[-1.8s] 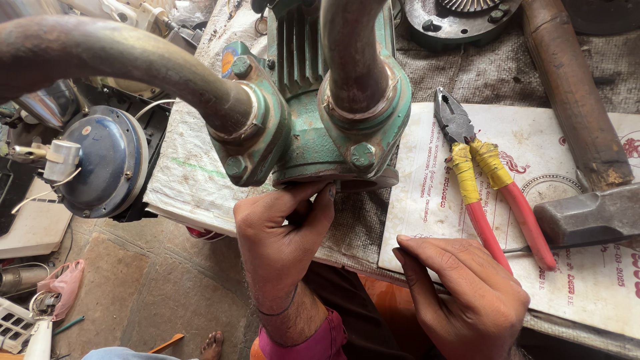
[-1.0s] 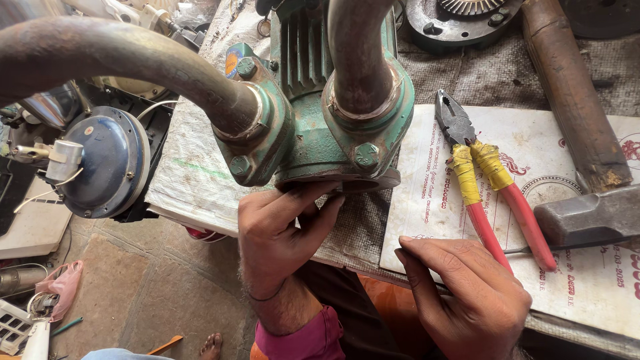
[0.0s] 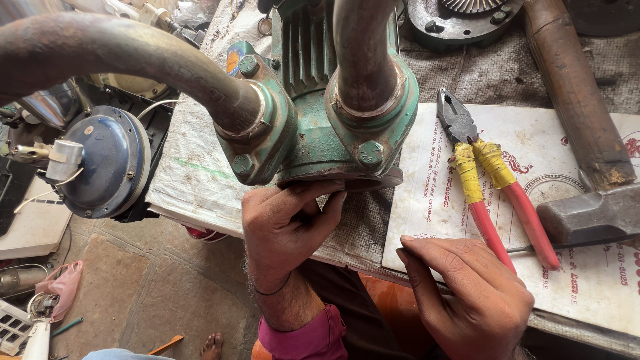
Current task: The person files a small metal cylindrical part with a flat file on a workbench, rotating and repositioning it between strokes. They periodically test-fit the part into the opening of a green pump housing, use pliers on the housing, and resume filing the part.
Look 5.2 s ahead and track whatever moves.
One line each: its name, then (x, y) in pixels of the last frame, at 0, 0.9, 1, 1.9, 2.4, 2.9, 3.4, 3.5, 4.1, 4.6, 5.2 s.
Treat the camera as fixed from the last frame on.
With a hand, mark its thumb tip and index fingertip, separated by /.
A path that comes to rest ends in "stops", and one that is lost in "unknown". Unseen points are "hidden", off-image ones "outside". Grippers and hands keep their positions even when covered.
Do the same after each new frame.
small metal cylindrical part: hidden hidden hidden hidden (496, 344) outside (569, 302) (630, 268) outside outside (628, 248)
flat file with black and yellow handle: (517, 250) (517, 250) (517, 250) (517, 250) (517, 250) (517, 250) (517, 250) (517, 250) (484, 257) (451, 266) (539, 249)
left hand: (340, 196)/(335, 182) (342, 196)/(337, 184) (341, 196)/(336, 183) (350, 194)/(336, 202) outside outside (530, 338)/(524, 312) (513, 313)/(494, 281) (445, 287)/(459, 265) (415, 294)/(417, 276) (534, 280)/(532, 265)
right hand: (405, 248)/(414, 237) (407, 249)/(416, 236) (405, 249)/(414, 236) (404, 258)/(413, 241) (513, 343)/(497, 325) (565, 356)/(547, 331) (583, 322)/(580, 300) outside outside outside outside

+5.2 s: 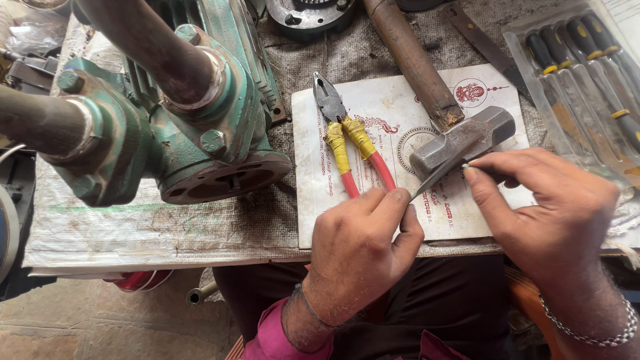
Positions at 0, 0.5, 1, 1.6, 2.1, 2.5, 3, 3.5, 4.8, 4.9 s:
small metal cylindrical part: (465, 166) (473, 165) (468, 169) (445, 176) (452, 165) (429, 186) (445, 172) (460, 158) (460, 158) (433, 184)
left hand: (412, 212)/(408, 201) (410, 233)/(396, 222) (424, 206)/(401, 223) (424, 204)/(400, 224) (421, 204)/(398, 223) stops
right hand: (473, 168)/(483, 159) (480, 170)/(489, 161) (473, 171)/(486, 164) (453, 180)/(464, 169) (457, 170)/(469, 161) (437, 182)/(447, 167) (447, 185)/(458, 172) (462, 169)/(474, 158) (455, 170)/(468, 161) (437, 187)/(451, 170)

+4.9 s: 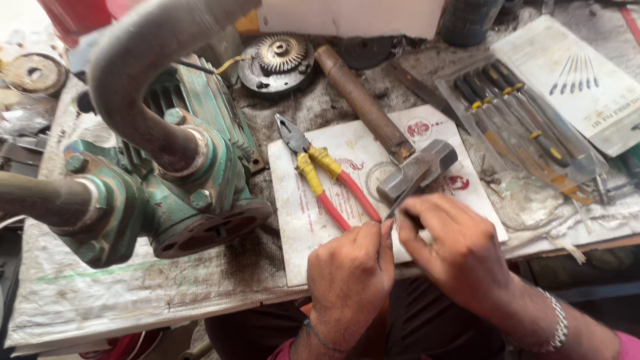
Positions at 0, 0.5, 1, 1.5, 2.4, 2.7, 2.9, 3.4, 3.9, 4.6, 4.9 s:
small metal cylindrical part: (398, 210) (404, 202) (417, 186) (412, 191) (403, 206) (406, 201) (401, 210) (405, 200) (412, 189) (394, 218) (414, 188)
right hand: (402, 212)/(411, 196) (411, 213)/(418, 198) (417, 197)/(425, 191) (416, 200)/(423, 192) (410, 212)/(419, 201) (412, 212)/(417, 205) (407, 216)/(413, 207) (412, 207)/(419, 198) (414, 200)/(421, 193) (401, 216)/(408, 205) (413, 199)/(422, 191)

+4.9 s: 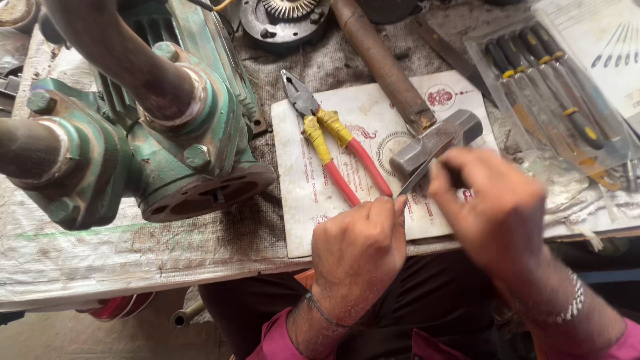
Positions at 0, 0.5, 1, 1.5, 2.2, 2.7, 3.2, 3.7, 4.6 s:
small metal cylindrical part: (434, 161) (420, 182) (457, 173) (463, 171) (460, 171) (432, 170) (437, 171) (417, 174) (423, 175)
right hand: (432, 173)/(443, 165) (426, 183)/(432, 178) (469, 172)/(459, 168) (479, 172)/(463, 176) (475, 168)/(459, 180) (441, 178)/(447, 164) (449, 177)/(445, 168) (422, 181)/(431, 172) (423, 187)/(431, 176)

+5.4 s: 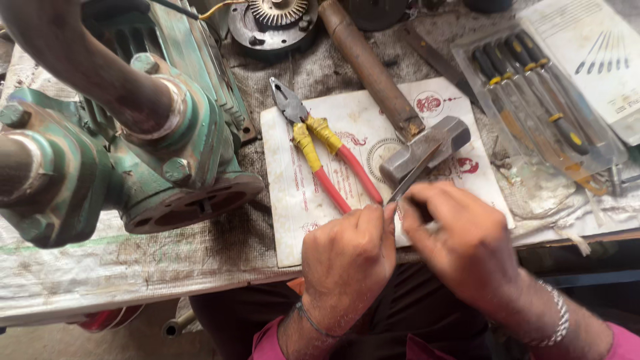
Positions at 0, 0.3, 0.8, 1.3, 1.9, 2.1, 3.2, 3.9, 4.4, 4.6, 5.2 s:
small metal cylindrical part: (403, 199) (422, 172) (405, 193) (421, 173) (408, 193) (406, 197) (423, 174) (424, 172) (411, 189) (421, 176) (429, 167)
right hand: (412, 193)/(420, 183) (417, 189)/(426, 179) (415, 193)/(425, 181) (419, 188)/(428, 177) (418, 191)/(426, 181) (418, 194)/(427, 183) (422, 187)/(433, 179) (419, 186)/(428, 179) (419, 192)/(429, 185) (420, 187)/(430, 178) (421, 186)/(429, 180)

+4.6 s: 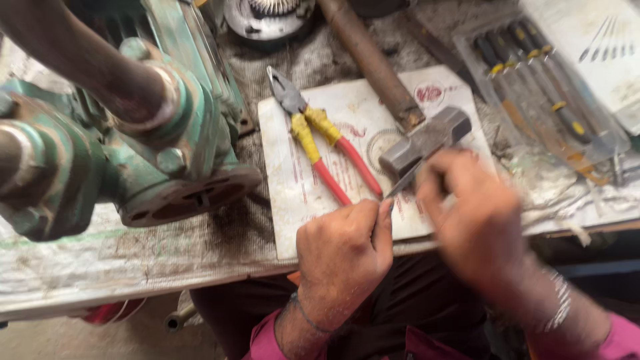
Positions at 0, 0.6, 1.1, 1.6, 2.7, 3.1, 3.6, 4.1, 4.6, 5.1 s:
small metal cylindrical part: (421, 167) (430, 158) (429, 165) (448, 173) (441, 178) (450, 172) (414, 175) (408, 177) (420, 163) (420, 167)
right hand: (420, 177)/(430, 169) (422, 177)/(430, 170) (439, 173)/(445, 162) (456, 183)/(460, 176) (450, 189)/(455, 182) (458, 178)/(466, 172) (417, 181)/(444, 166) (418, 179)/(468, 158) (425, 170)/(483, 148) (416, 180)/(471, 163)

